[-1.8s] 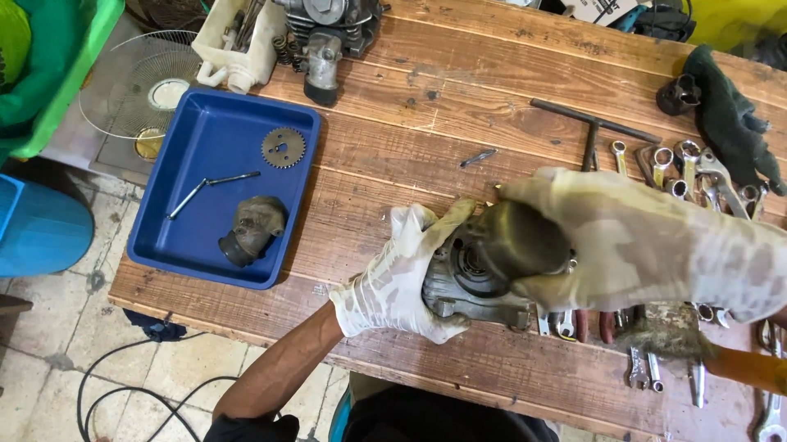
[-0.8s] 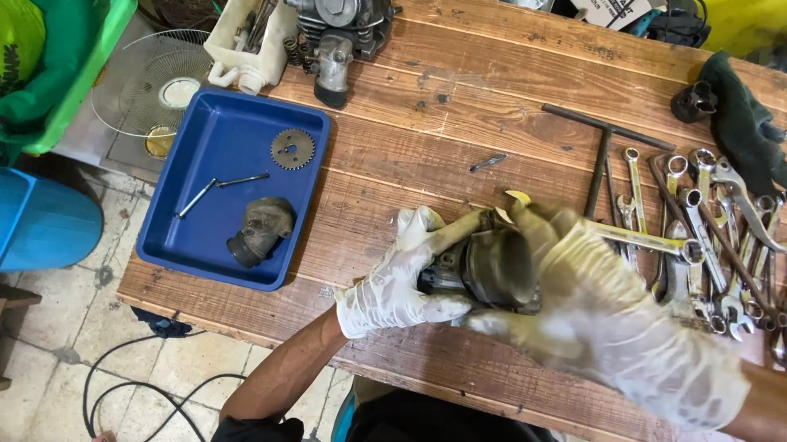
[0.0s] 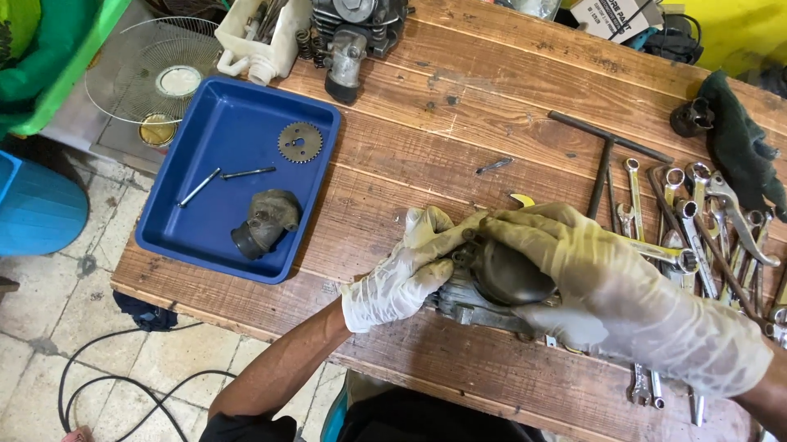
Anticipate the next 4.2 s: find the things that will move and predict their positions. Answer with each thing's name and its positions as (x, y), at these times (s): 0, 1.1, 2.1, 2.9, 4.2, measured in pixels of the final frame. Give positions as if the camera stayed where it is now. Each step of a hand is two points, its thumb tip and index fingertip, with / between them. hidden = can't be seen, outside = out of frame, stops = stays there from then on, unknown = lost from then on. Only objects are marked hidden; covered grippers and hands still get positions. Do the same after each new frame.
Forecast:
finned metal cylinder head: (473, 292) (504, 292) (518, 285) (510, 284) (458, 265)
left hand: (447, 264)/(481, 219) (456, 267)/(472, 248) (484, 253)/(470, 249) (452, 259)/(471, 227) (440, 260)/(461, 243)
right hand: (524, 314)/(497, 221) (596, 296)/(528, 204) (554, 274)/(546, 267) (555, 329)/(576, 233) (479, 322)/(499, 222)

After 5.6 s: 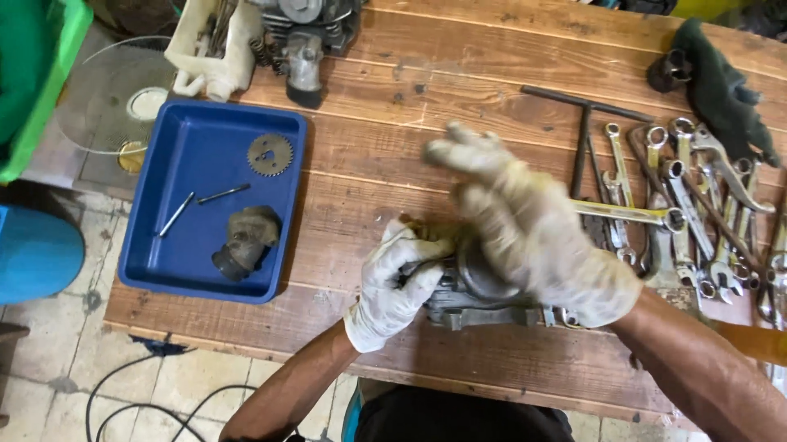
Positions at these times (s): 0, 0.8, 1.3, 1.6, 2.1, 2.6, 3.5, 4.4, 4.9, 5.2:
finned metal cylinder head: (477, 295) (475, 261) (504, 289) (508, 305) (506, 301) (503, 304) (491, 306) stops
round metal cover: (487, 270) (476, 220) (509, 267) (512, 312) (510, 305) (511, 304) (506, 301) stops
metal bolt: hidden hidden hidden hidden (583, 302) (550, 297) hidden hidden hidden hidden
left hand: (442, 270)/(444, 255) (438, 244)/(434, 207) (466, 299)/(449, 240) (468, 332)/(452, 270) (476, 330)/(449, 265) (468, 328)/(448, 264) (455, 326)/(447, 267) stops
right hand: (470, 197)/(434, 159) (612, 311)/(612, 270) (558, 253)/(553, 256) (564, 256)/(554, 253) (585, 317)/(582, 300) (572, 341)/(557, 305) (573, 296)/(566, 284) (582, 289)/(587, 294) (580, 284)/(582, 292) (590, 292)/(558, 285)

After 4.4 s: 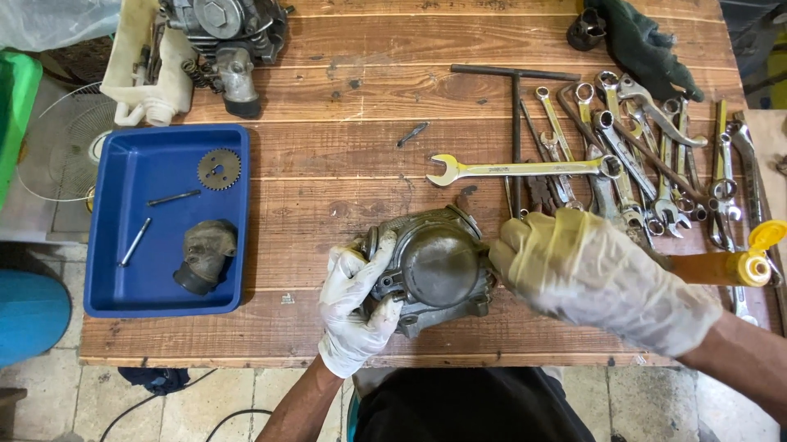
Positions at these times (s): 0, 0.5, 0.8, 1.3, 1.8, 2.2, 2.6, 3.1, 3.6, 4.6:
finned metal cylinder head: (428, 273) (427, 271) (429, 271) (427, 269) (429, 263) (429, 261) (426, 258) stops
round metal cover: (439, 265) (441, 260) (441, 263) (438, 254) (440, 244) (434, 233) stops
left hand: (396, 297)/(384, 243) (395, 293)/(383, 238) (397, 294)/(384, 241) (396, 286)/(382, 234) (397, 278)/(383, 225) (391, 267)/(382, 218) (389, 261)/(377, 216) (388, 262)/(365, 207) (391, 263)/(343, 198) (393, 263)/(342, 191)
right hand: (516, 241)/(524, 245) (515, 236)/(518, 244) (524, 242)/(493, 240) (515, 220)/(501, 221) (510, 233)/(511, 226) (496, 217)/(490, 209) (496, 216)/(502, 202) (504, 222)/(476, 191) (494, 211)/(491, 225) (492, 211)/(466, 197)

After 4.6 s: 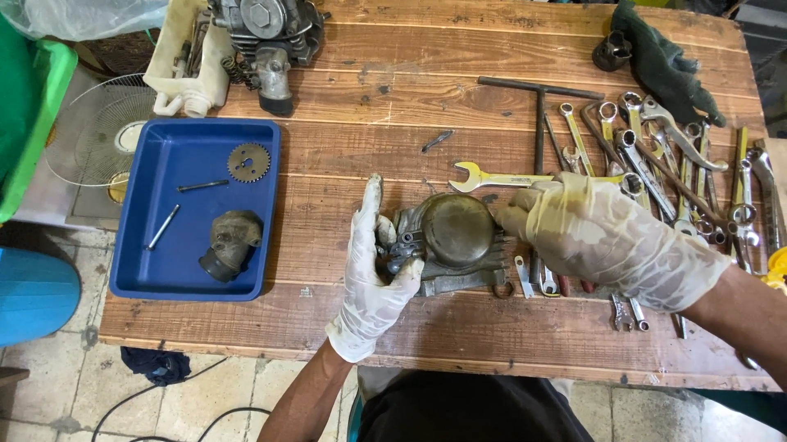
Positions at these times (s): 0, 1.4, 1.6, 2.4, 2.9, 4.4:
finned metal cylinder head: (450, 253) (389, 268) (388, 267) (424, 234) (396, 245) (395, 245)
round metal cover: (459, 230) (387, 240) (395, 233) (428, 205) hidden hidden
left hand: (416, 260)/(372, 187) (302, 230)/(323, 157) (322, 222)/(322, 155) (437, 270)/(377, 196) (422, 266)/(356, 210) (390, 249)/(389, 209)
right hand: (514, 215)/(489, 202) (386, 247)/(362, 222) (380, 245)/(370, 230) (418, 191)/(384, 184) (420, 201)/(398, 203) (379, 199)/(404, 191)

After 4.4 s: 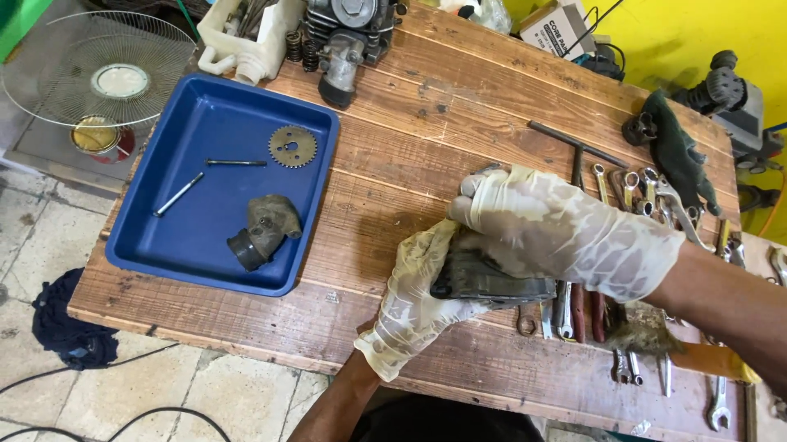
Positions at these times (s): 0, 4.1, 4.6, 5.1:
finned metal cylinder head: (492, 275) (502, 299) (502, 299) (509, 301)
left hand: (490, 279)/(486, 236) (495, 324)/(470, 251) (499, 327)/(470, 251) (503, 322)/(478, 254)
right hand: (451, 220)/(480, 218) (518, 241)/(477, 234) (515, 239)/(470, 227) (515, 238)/(499, 228)

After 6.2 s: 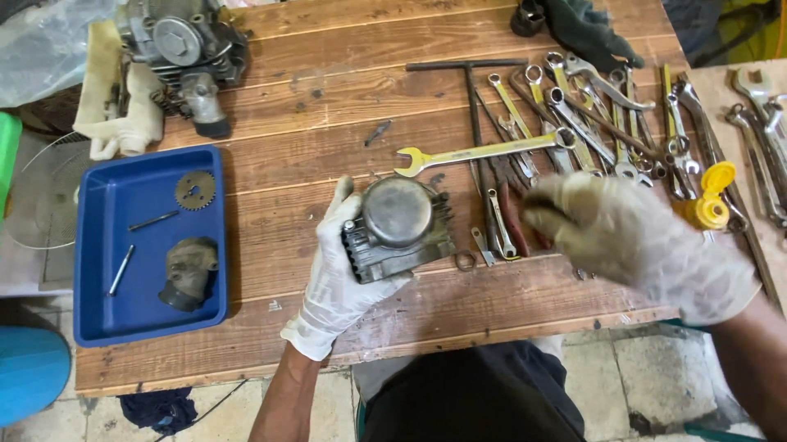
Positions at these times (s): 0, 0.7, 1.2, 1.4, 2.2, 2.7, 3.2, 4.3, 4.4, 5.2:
finned metal cylinder head: (398, 238) (364, 217) (363, 210) (361, 213) (361, 212) (364, 225) stops
round metal cover: (397, 211) (355, 199) (351, 191) (349, 194) (351, 193) (357, 206) (356, 208) (354, 208) (359, 214) (359, 214)
small combination wrench: (595, 254) (595, 254) (595, 254) (595, 254) (595, 254) (592, 231) (473, 181) hidden hidden (390, 136)
worn wide paintbrush: (586, 219) (586, 219) (599, 197) (600, 186) (655, 152) (611, 155) stops
metal bolt: (349, 227) (310, 227) (308, 218) (306, 221) (307, 220) (309, 233) (309, 236) (308, 234) (311, 240) (311, 240)
left hand: (412, 282)/(354, 202) (388, 257)/(317, 200) (384, 248)/(316, 189) (383, 250)/(318, 186) (384, 251)/(313, 192) (383, 262)/(315, 212) (376, 267)/(312, 208) (375, 267)/(325, 199) (375, 266)/(322, 209) (375, 269)/(322, 207)
right hand: (533, 226)/(523, 226) (652, 227)/(640, 208) (555, 262)/(576, 246) (584, 243)/(598, 201) (611, 217)/(606, 210) (606, 264)/(607, 272) (499, 183)/(477, 171) (449, 250)/(430, 254) (481, 188)/(450, 183) (380, 135)/(370, 124)

